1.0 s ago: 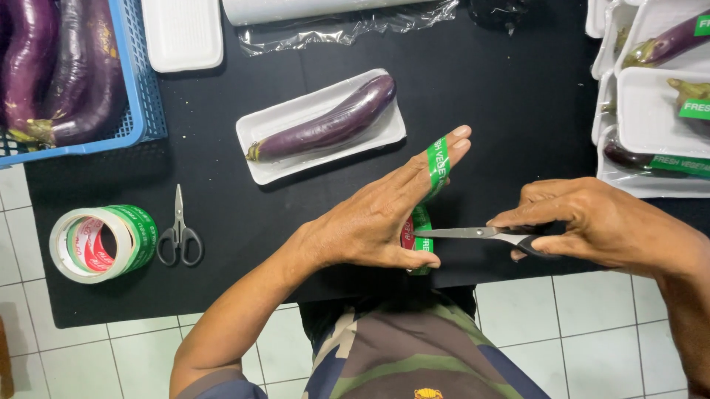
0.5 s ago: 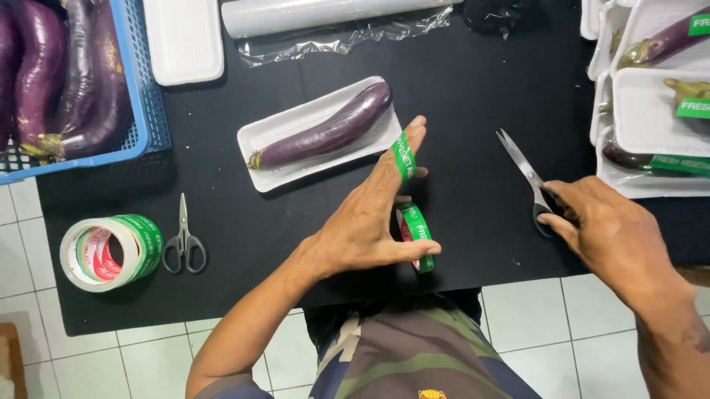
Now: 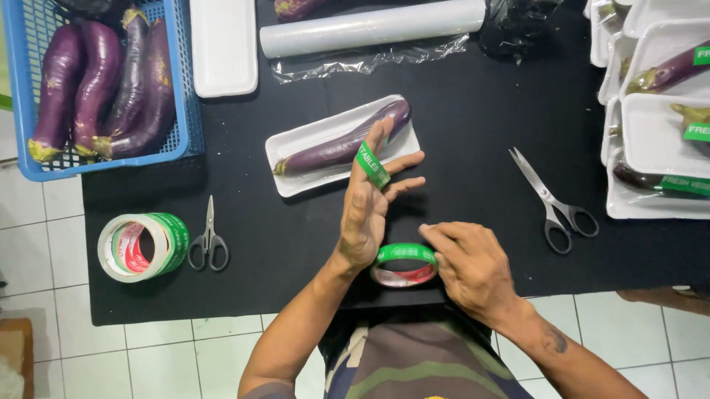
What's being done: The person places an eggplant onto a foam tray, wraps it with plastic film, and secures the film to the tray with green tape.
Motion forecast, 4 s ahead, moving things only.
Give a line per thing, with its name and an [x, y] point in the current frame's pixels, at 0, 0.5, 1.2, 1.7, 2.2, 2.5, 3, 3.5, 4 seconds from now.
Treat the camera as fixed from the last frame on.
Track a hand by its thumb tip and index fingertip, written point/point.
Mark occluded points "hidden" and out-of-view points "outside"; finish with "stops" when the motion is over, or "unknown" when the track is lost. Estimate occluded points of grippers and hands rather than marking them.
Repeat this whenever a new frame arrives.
single roll of green tape: [404, 266] [421, 262] [483, 211] stops
strip of green printed tape: [373, 165] [360, 168] [376, 188] [396, 182] [427, 199] [432, 199] [347, 142] [343, 138] [352, 140]
left hand: [361, 191]/[378, 122] [344, 193]/[371, 129] [317, 209]/[383, 140] [406, 215]/[394, 155] [392, 190]/[463, 199] [386, 191]/[389, 189] [308, 158]/[311, 158] [307, 150]/[306, 155] [356, 192]/[332, 144]
right hand: [437, 251]/[424, 231] [439, 239]/[432, 225] [397, 202]/[395, 201] [425, 184]/[432, 201] [468, 190]/[479, 209] [465, 198]/[475, 218] [388, 125]/[403, 132] [385, 118]/[396, 124] [388, 121]/[398, 129]

